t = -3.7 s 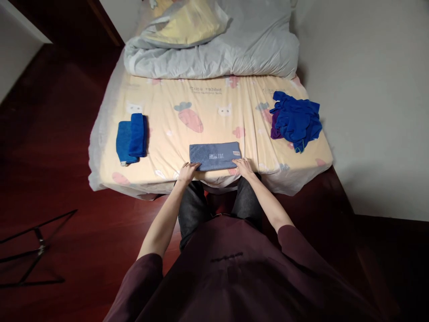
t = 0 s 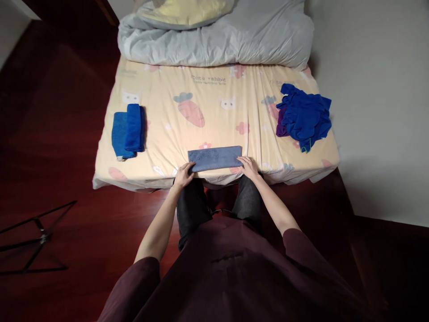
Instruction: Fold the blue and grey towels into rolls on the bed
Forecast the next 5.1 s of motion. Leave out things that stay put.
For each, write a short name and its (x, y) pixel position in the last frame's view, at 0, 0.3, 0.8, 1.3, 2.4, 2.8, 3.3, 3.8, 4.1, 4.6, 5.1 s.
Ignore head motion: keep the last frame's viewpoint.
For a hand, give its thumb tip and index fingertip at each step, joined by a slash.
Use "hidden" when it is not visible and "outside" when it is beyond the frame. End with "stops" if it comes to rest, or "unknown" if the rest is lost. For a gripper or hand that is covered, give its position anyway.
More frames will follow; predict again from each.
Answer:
grey towel: (215, 159) (215, 157) (214, 160) (214, 161) (214, 160) (212, 161) (212, 159) (210, 153) (196, 140) (146, 133) (137, 133)
left hand: (193, 174)/(196, 163) (192, 166)/(193, 160) (189, 161)/(188, 160) (189, 162)/(187, 161) (199, 167)/(197, 155) (197, 174)/(194, 164) (199, 154)/(203, 158) (192, 141)/(196, 144) (184, 128)/(184, 126) (137, 125)/(134, 114) (128, 125)/(124, 115)
right hand: (242, 166)/(235, 159) (243, 161)/(237, 154) (238, 158)/(240, 158) (238, 158)/(241, 161) (230, 161)/(229, 153) (230, 162)/(230, 153) (230, 163)/(229, 153) (228, 162)/(227, 150) (209, 160)/(211, 153) (138, 152)/(149, 140) (131, 150)/(140, 140)

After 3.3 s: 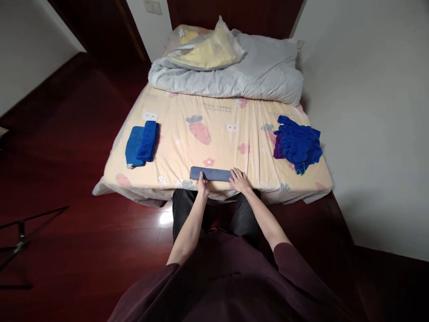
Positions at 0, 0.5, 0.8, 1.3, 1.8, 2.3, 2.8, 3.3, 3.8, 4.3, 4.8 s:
grey towel: (214, 174) (213, 168) (202, 156) (161, 146) (152, 145) (151, 145) (151, 145) (151, 145) (150, 143) (154, 139) (159, 140)
left hand: (203, 168)/(206, 172) (198, 156)/(201, 159) (195, 145)/(195, 143) (159, 139)/(157, 131) (150, 138)/(147, 130) (150, 142)/(146, 134) (152, 142)/(144, 131) (151, 143)/(142, 131) (138, 150)/(118, 128) (145, 159)/(138, 150) (182, 149)/(183, 145)
right hand: (230, 179)/(230, 170) (228, 178)/(228, 167) (211, 174)/(214, 168) (151, 161)/(161, 152) (144, 159)/(153, 151) (139, 157)/(152, 152) (142, 156)/(151, 150) (141, 157)/(151, 149) (147, 160)/(160, 138) (193, 188)/(197, 178) (215, 214)/(214, 210)

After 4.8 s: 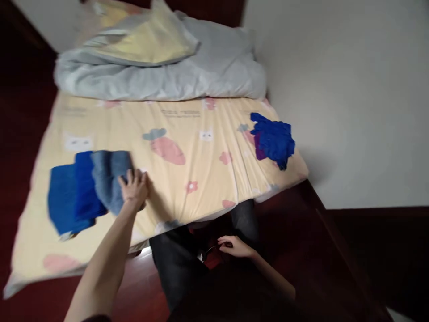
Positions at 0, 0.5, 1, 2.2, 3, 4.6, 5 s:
blue towel: hidden (284, 142) (286, 144) (250, 233) outside outside (222, 305)

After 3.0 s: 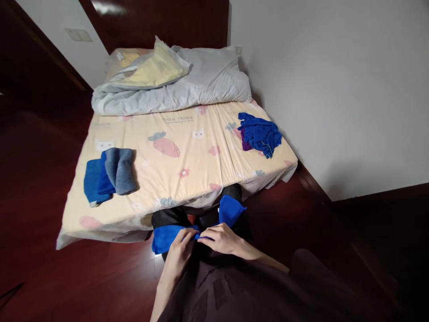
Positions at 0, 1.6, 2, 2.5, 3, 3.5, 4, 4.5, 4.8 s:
blue towel: (198, 234) (147, 241) (166, 204) (180, 205) (191, 165) (190, 146) (196, 164) stops
right hand: (197, 241)/(198, 239) (244, 201)/(242, 202) (262, 167)/(258, 167) (267, 168)/(269, 170) (257, 135)/(257, 136) (255, 145)/(254, 144) (248, 170)/(245, 170) (251, 175)/(248, 175) (204, 165)/(203, 157)

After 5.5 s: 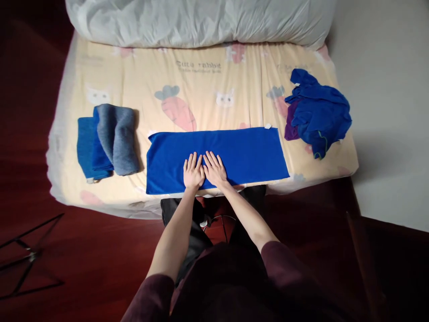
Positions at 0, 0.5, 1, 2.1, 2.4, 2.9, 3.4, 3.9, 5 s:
blue towel: (217, 156) (217, 160) (219, 159) (223, 158) (223, 158) (224, 158) (223, 160) (216, 162) (215, 165)
left hand: (202, 167)/(202, 155) (202, 167)/(202, 154) (202, 167)/(202, 155) (155, 154)/(148, 143) (153, 140)/(149, 136) (184, 142)/(184, 133) (171, 144)/(163, 134) (178, 159)/(174, 147) (179, 158)/(173, 147)
right hand: (205, 166)/(204, 155) (262, 160)/(265, 150) (271, 160)/(274, 149) (271, 160)/(274, 149) (271, 160)/(274, 149) (271, 160)/(274, 149) (271, 160)/(274, 149) (267, 157)/(269, 148) (266, 138)/(269, 129)

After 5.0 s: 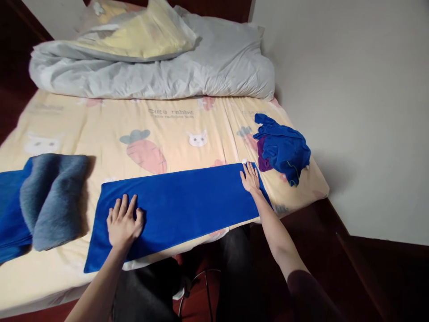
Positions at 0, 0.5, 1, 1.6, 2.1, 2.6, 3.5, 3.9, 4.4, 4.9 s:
blue towel: (188, 209) (187, 208) (191, 207) (191, 207) (191, 207) (191, 201) (196, 201) (196, 201) (192, 199) (145, 223)
right hand: (241, 171)/(243, 162) (260, 199)/(258, 187) (256, 253)/(256, 235) (259, 273)/(266, 252) (229, 224)/(222, 218) (196, 173)/(193, 173) (188, 167)/(189, 168) (189, 165)/(186, 164) (188, 155)/(184, 154) (191, 122)/(202, 123)

